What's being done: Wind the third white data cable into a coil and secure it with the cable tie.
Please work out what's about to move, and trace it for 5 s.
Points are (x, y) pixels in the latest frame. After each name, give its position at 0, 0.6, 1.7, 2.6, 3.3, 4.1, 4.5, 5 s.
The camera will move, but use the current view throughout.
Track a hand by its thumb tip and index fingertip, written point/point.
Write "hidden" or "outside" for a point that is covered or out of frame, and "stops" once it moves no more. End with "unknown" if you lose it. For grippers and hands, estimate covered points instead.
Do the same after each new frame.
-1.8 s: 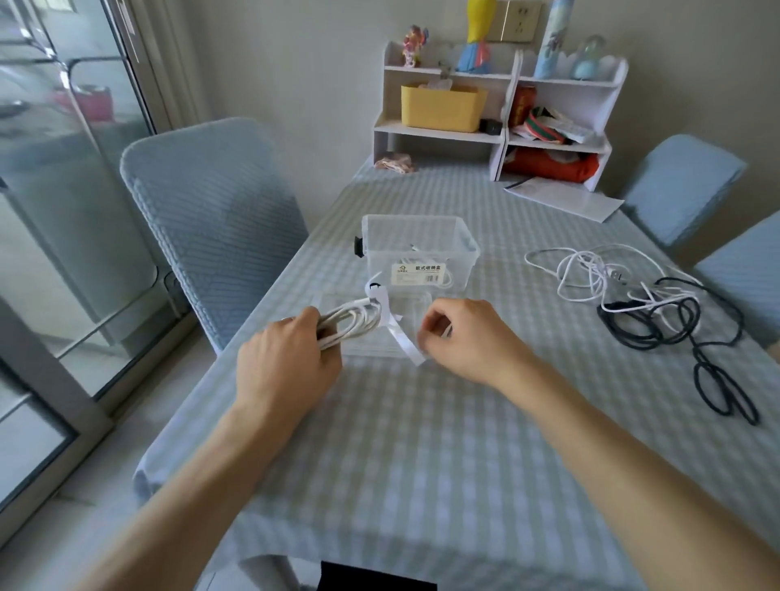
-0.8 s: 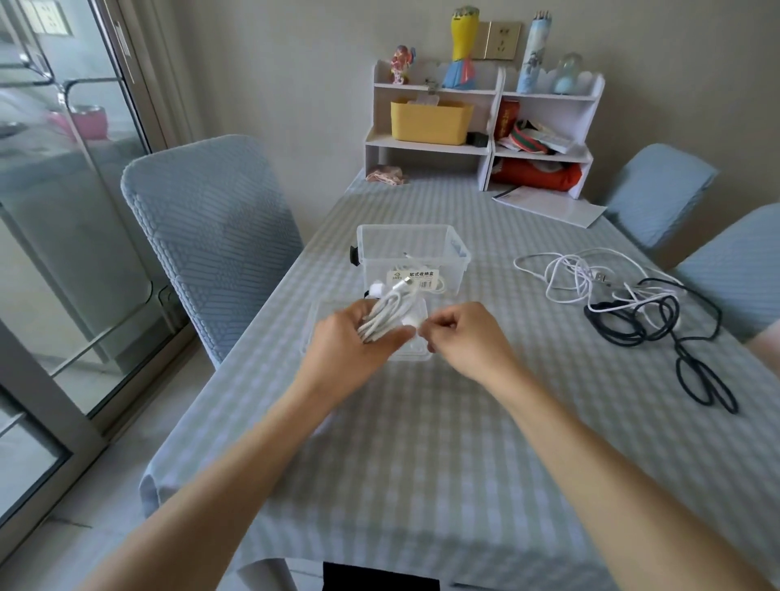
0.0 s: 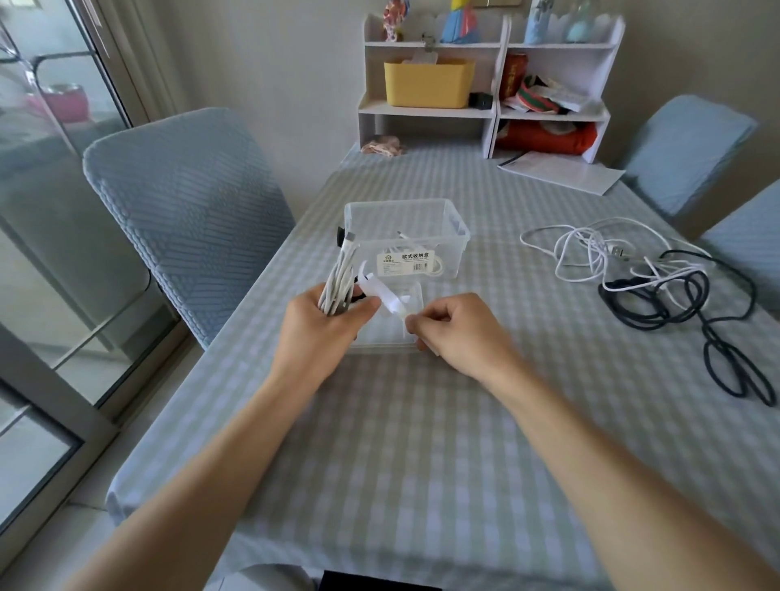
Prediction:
coiled white data cable: (339, 283) (268, 262) (313, 280) (250, 276) (322, 282) (422, 329) (431, 328) (420, 313)
white cable tie strip: (390, 299) (396, 304) (421, 297) (435, 293) (426, 296) (514, 361) (515, 360) (510, 354)
curled white cable tie: (369, 284) (336, 290) (390, 308) (372, 314) stops
left hand: (373, 298)/(360, 311) (322, 288)/(311, 292) (363, 286)/(360, 295) (295, 286)/(309, 290) (354, 305)/(353, 306) (433, 339)/(407, 361) (442, 334)/(408, 362) (434, 326)/(407, 357)
right hand: (409, 316)/(411, 335) (430, 320)/(434, 334) (446, 316)/(446, 329) (459, 310)/(455, 324) (452, 319)/(451, 327) (562, 363)/(557, 375) (506, 377)/(509, 341) (495, 311)/(506, 321)

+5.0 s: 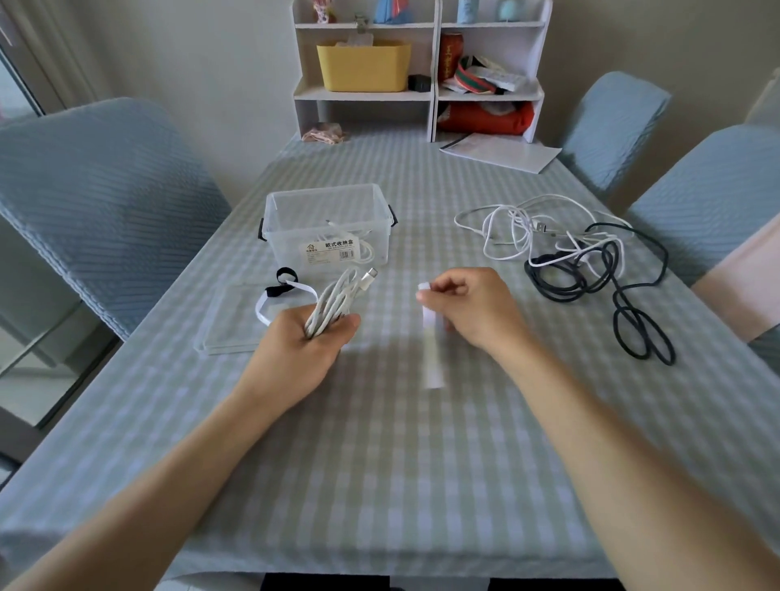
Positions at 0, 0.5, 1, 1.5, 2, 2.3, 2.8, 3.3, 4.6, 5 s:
coiled white data cable: (334, 303) (382, 297) (362, 289) (411, 322) (438, 347) (442, 358) (449, 355) (418, 326) (414, 335) (439, 335)
white cable tie strip: (431, 336) (415, 318) (405, 310) (454, 358) (492, 371) (492, 373) (479, 379) (477, 372) (445, 349) (445, 349)
left hand: (349, 315)/(323, 349) (416, 323)/(383, 348) (388, 328)/(371, 343) (431, 345)/(393, 364) (417, 362)/(406, 362) (419, 366)/(412, 358) (471, 380)/(426, 338) (422, 331)/(396, 346) (416, 346)/(393, 325) (434, 334)/(427, 315)
right hand: (417, 295)/(427, 304) (434, 260)/(439, 272) (443, 272)/(440, 281) (480, 305)/(482, 320) (499, 345)/(506, 327) (486, 397)/(477, 338) (472, 395)/(472, 346) (462, 344)/(475, 334) (493, 350)/(486, 331) (451, 351)/(440, 330)

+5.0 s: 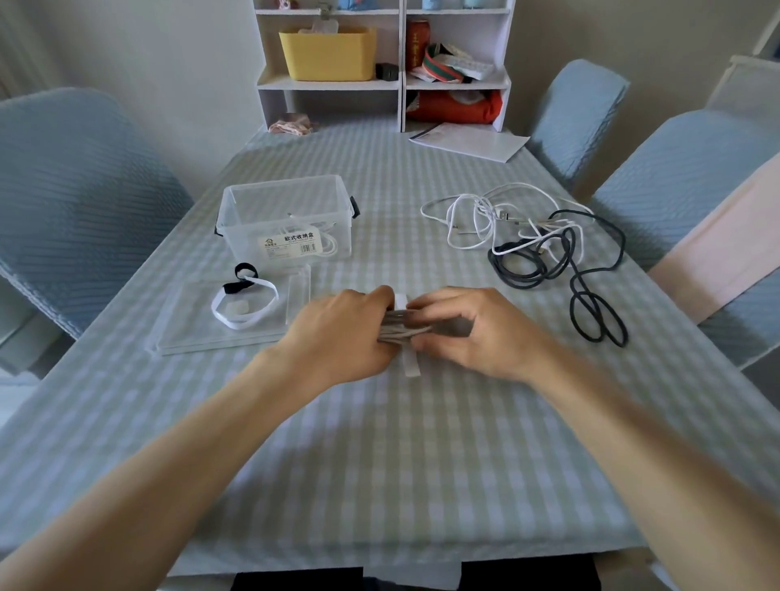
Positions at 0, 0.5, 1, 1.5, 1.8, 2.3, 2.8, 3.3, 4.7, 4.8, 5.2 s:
coiled white data cable: (397, 325) (403, 332) (412, 330) (400, 334) (400, 335) (411, 334) (406, 333) (400, 333) (403, 341) (405, 339) (400, 324)
white cable tie strip: (408, 346) (408, 346) (408, 346) (405, 332) (402, 329) (403, 328) (404, 332) (407, 332) (408, 340) (411, 339) (416, 320)
left hand: (393, 325)/(387, 306) (393, 345)/(404, 330) (390, 342)/(398, 330) (392, 344)/(400, 338) (392, 344)/(403, 338) (394, 347)/(405, 339) (394, 343)/(403, 335) (392, 340)/(401, 346) (397, 349)/(398, 348) (397, 344)/(392, 341) (400, 333)/(382, 326)
right hand: (408, 341)/(398, 320) (415, 344)/(405, 330) (433, 366)/(402, 318) (400, 323)/(404, 326) (397, 326)/(401, 327) (390, 307)/(384, 296) (405, 312)/(407, 313) (413, 337)/(414, 343) (408, 334)/(418, 343) (410, 321)/(420, 342) (403, 319)/(422, 338)

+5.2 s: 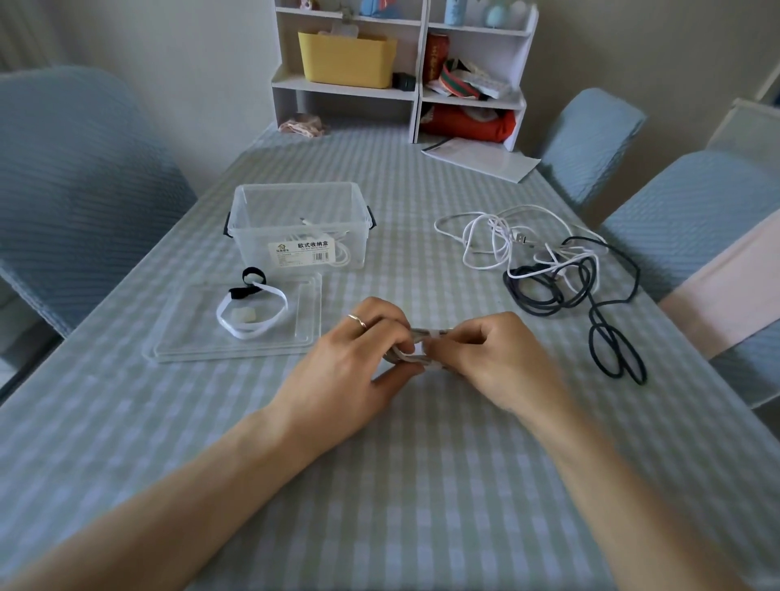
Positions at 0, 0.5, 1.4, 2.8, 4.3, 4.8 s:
coiled white data cable: (419, 347) (418, 337) (422, 329) (409, 332) (398, 320) (366, 308)
white cable tie strip: (433, 342) (435, 332) (439, 326) (419, 331) (407, 320) (372, 309)
left hand: (420, 358)/(401, 348) (399, 339)/(401, 333) (395, 334)/(395, 333) (403, 333)/(404, 317) (368, 309)/(377, 299) (322, 277)/(327, 268)
right hand: (421, 341)/(439, 363) (419, 338)/(431, 352) (433, 328)/(429, 335) (418, 335)/(416, 353) (441, 304)/(455, 308) (387, 284)/(379, 298)

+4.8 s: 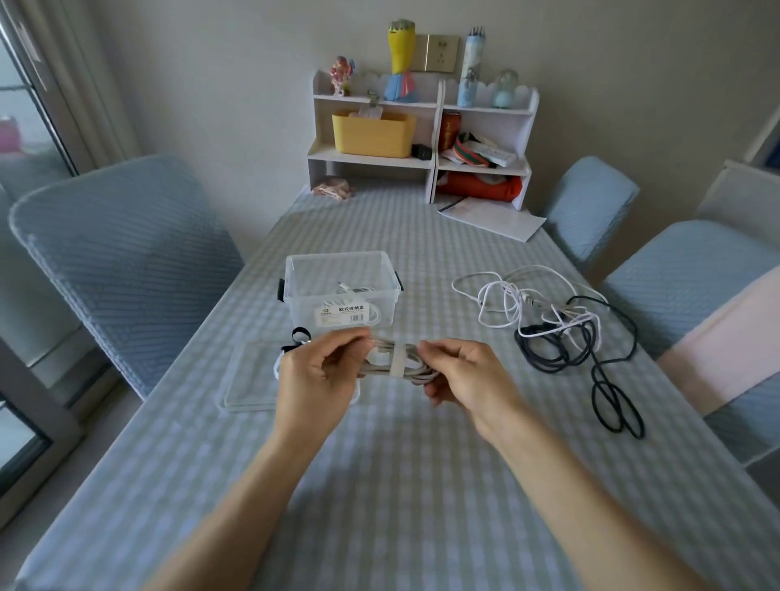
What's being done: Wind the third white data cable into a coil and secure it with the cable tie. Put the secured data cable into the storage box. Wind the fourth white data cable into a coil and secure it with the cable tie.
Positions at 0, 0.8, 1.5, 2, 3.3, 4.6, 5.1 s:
coiled white data cable: (395, 361) (352, 291) (352, 291) (352, 291) (317, 259) (336, 289) (336, 289)
white cable tie strip: (399, 361) (357, 292) (357, 292) (357, 292) (318, 259) (357, 283) hidden
left hand: (364, 341)/(368, 334) (314, 272)/(314, 263) (421, 323)/(431, 326) (328, 282)/(352, 275) (296, 257)/(303, 253) (475, 363)/(478, 372) (499, 313)/(483, 291)
right hand: (416, 345)/(409, 357) (417, 297)/(412, 305) (513, 345)/(511, 344) (404, 273)/(403, 277) (363, 263)/(359, 268) (559, 382)/(557, 378) (594, 399)/(589, 395)

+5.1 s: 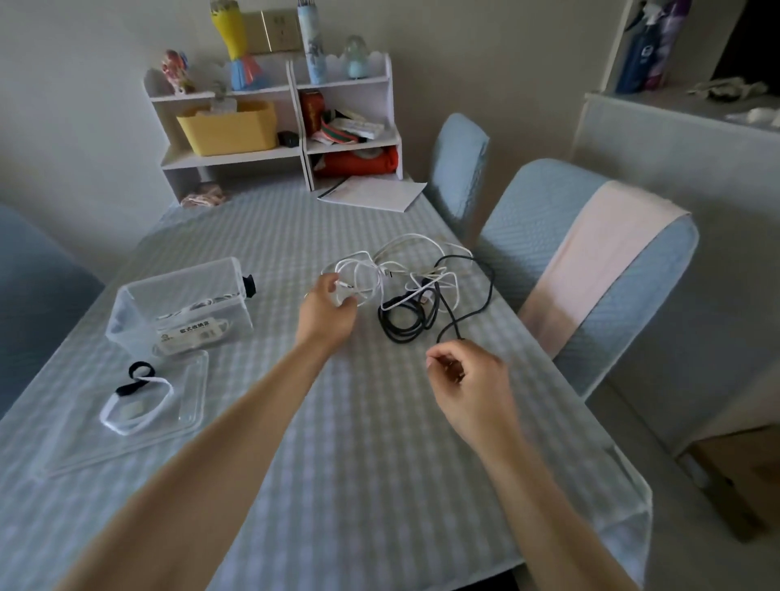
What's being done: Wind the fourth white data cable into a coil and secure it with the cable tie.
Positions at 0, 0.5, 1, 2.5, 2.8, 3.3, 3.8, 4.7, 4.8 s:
loose white data cable: (362, 275) (356, 296) (300, 385) (370, 380) (379, 379) (369, 398) (282, 380) (349, 410) (353, 414)
left hand: (354, 295)/(340, 276) (327, 321)/(341, 324) (271, 391)/(285, 413) (349, 414)/(361, 382) (344, 406)/(387, 345) (382, 436)/(369, 395) (271, 365)/(254, 376) (368, 388)/(350, 421) (384, 391)/(385, 412)
right hand: (433, 362)/(427, 359) (431, 356)/(428, 355) (326, 412)/(316, 353) (411, 391)/(407, 361) (411, 399)/(399, 387) (412, 391)/(415, 384) (402, 376)/(414, 389) (395, 381)/(393, 389) (389, 392)/(392, 399)

